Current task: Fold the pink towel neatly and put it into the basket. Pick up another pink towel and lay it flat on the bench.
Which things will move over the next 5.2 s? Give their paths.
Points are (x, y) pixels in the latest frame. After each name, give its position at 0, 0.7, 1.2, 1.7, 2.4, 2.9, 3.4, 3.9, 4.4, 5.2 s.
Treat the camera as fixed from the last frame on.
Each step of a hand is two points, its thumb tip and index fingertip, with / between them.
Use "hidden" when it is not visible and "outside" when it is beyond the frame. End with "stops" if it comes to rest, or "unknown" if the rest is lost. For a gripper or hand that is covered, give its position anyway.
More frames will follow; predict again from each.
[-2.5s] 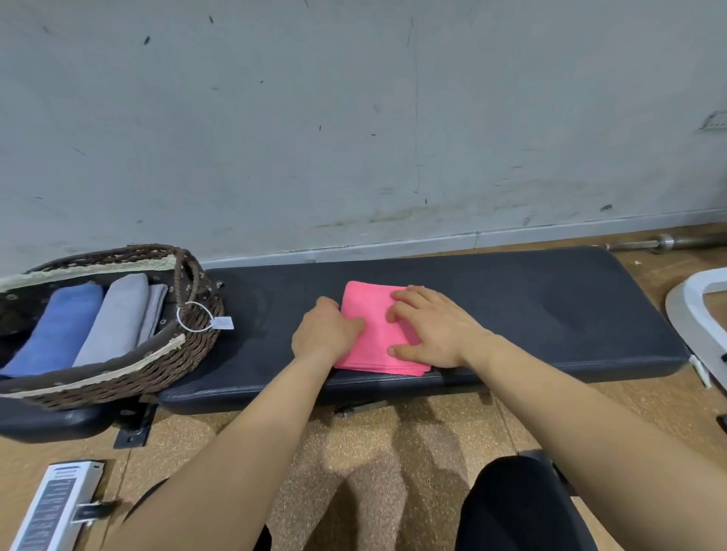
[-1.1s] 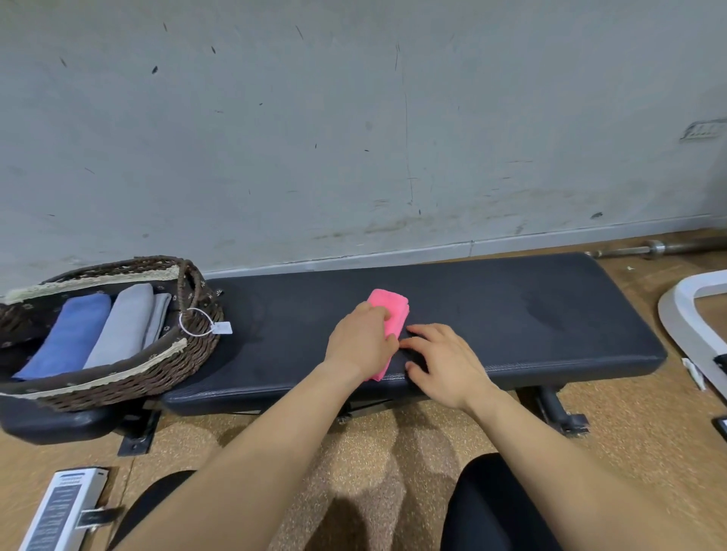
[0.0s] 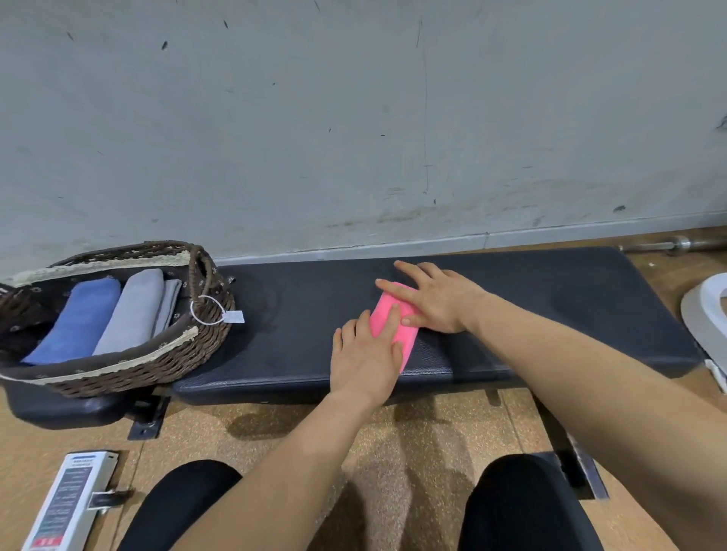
pink towel: (394, 327) (250, 325) (126, 273) (170, 303) (176, 307) (170, 307) (176, 301) (176, 301) (176, 301) hidden
left hand: (396, 342)/(390, 303) (240, 353)/(222, 332) (89, 284)/(87, 285) (153, 315)/(141, 320) (127, 327)/(180, 337) (125, 334)/(166, 332) (136, 278)/(148, 259) (325, 267)/(321, 229) (401, 252)/(390, 233) unknown
right hand: (399, 318)/(380, 279) (262, 312)/(272, 283) (133, 234)/(112, 221) (164, 261)/(162, 266) (162, 269)/(170, 277) (178, 279)/(186, 285) (256, 243)/(248, 229) (431, 254)/(425, 232) (468, 257)/(473, 240) unknown

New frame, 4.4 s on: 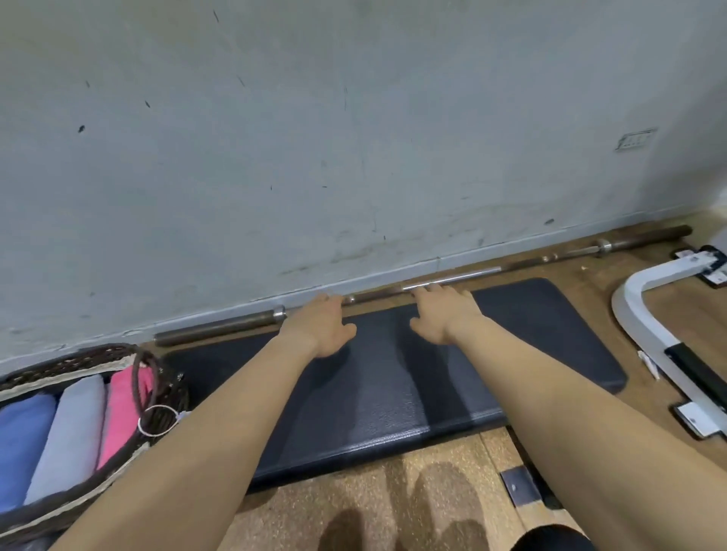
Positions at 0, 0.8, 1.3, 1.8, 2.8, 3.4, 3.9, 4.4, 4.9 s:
left hand: (352, 324)/(341, 303) outside unknown
right hand: (416, 320)/(419, 298) outside unknown

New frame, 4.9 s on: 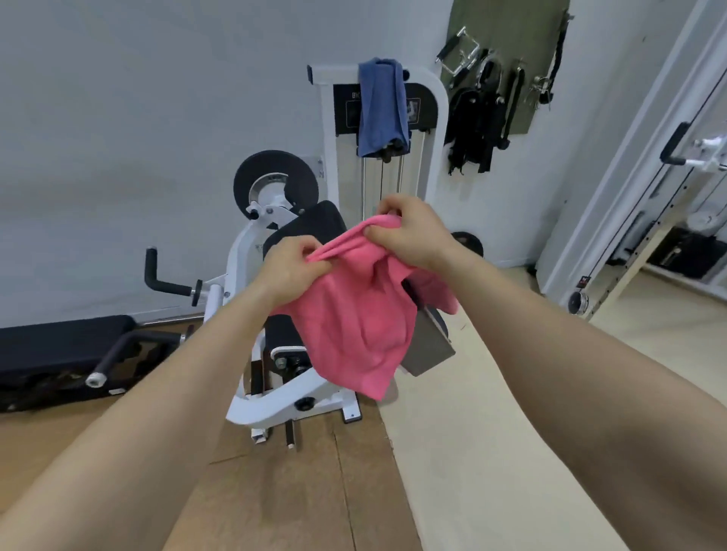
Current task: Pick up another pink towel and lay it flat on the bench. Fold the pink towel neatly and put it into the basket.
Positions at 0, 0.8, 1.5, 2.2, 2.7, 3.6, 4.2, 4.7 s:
pink towel: (358, 307) outside outside outside outside outside outside outside
left hand: (330, 264)/(326, 267) outside outside outside outside outside outside outside
right hand: (367, 229)/(378, 229) outside outside outside outside outside outside outside

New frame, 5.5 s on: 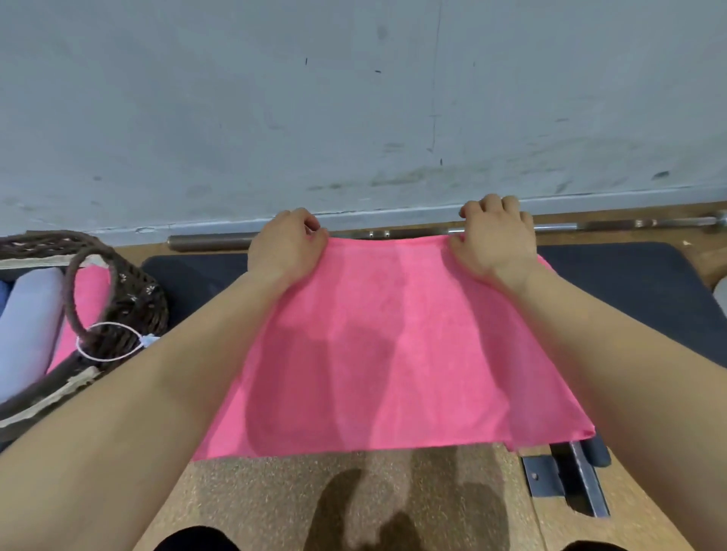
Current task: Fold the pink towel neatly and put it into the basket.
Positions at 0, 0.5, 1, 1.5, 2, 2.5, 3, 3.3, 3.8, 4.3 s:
pink towel: (392, 347) (407, 343) (402, 344) (404, 344) (398, 345) (376, 349) (384, 347) (394, 350) (393, 346) (406, 313)
left hand: (322, 226)/(318, 230) (273, 294)/(265, 278) (263, 253)/(259, 265) (270, 303)/(260, 263) (289, 314)/(268, 273) (482, 314)/(475, 266) (548, 313)/(523, 265) (581, 332)/(546, 282) (567, 328)/(547, 275) (590, 272)/(593, 263)
right hand: (460, 235)/(472, 219) (304, 334)/(309, 288) (301, 337)/(306, 288) (301, 338)/(305, 288) (303, 336)/(308, 289) (563, 290)/(567, 270) (578, 292)/(587, 312) (659, 253)/(646, 259) (673, 293)/(672, 269) (639, 342)/(650, 295)

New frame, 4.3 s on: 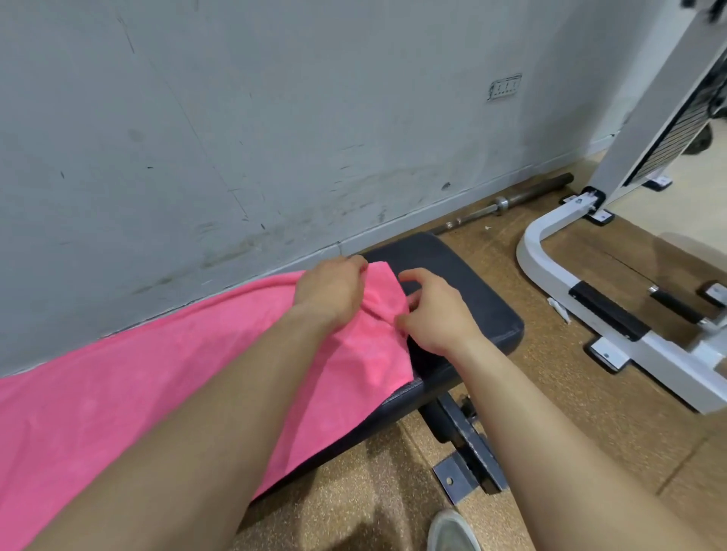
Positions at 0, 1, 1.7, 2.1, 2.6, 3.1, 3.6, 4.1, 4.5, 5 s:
pink towel: (193, 381) (233, 355) (297, 377) (294, 379) (255, 394) (243, 404) (211, 430) (229, 411) (234, 410) (266, 391)
left hand: (356, 275)/(363, 267) (375, 261)/(384, 227) (359, 240)/(359, 231) (351, 235)/(366, 231) (311, 282)/(302, 250) (7, 530)/outside outside (3, 430)/(11, 408) outside (43, 298)/(74, 279)
right hand: (403, 316)/(398, 276) (452, 322)/(452, 296) (369, 344)/(364, 306) (369, 344)/(363, 304) (349, 340)/(362, 295) (85, 507)/(108, 438) outside outside outside (252, 361)/(249, 369)

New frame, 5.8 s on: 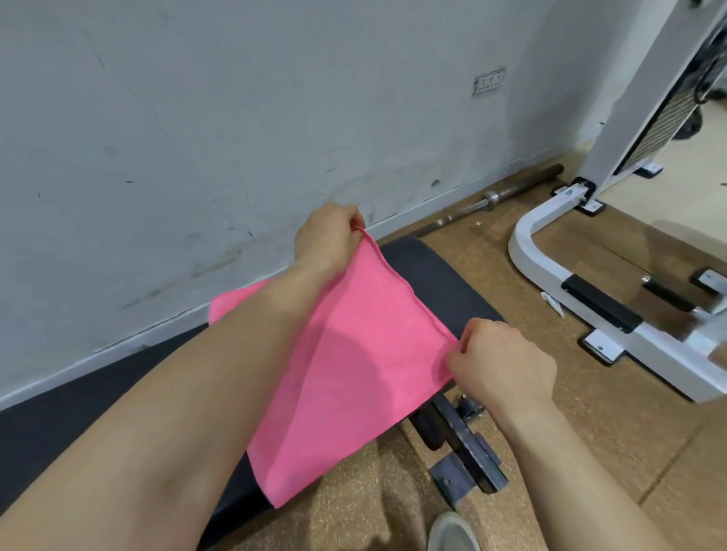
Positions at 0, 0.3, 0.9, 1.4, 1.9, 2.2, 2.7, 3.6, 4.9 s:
pink towel: (335, 364) (340, 367) (336, 382) (323, 390) (319, 394) (307, 416) (267, 496) outside (128, 478)
left hand: (355, 231)/(361, 226) (363, 250)/(349, 259) (369, 306)/(356, 297) (340, 312)/(327, 303) (344, 307)/(332, 296) (331, 322)/(308, 304) (155, 473)/(108, 462) unknown
right hand: (463, 348)/(465, 347) (442, 336)/(440, 322) (377, 294)/(366, 275) (352, 295)/(344, 299) (340, 317)/(340, 309) (315, 340)/(312, 317) (175, 303)/(152, 325) outside (207, 301)/(209, 306)

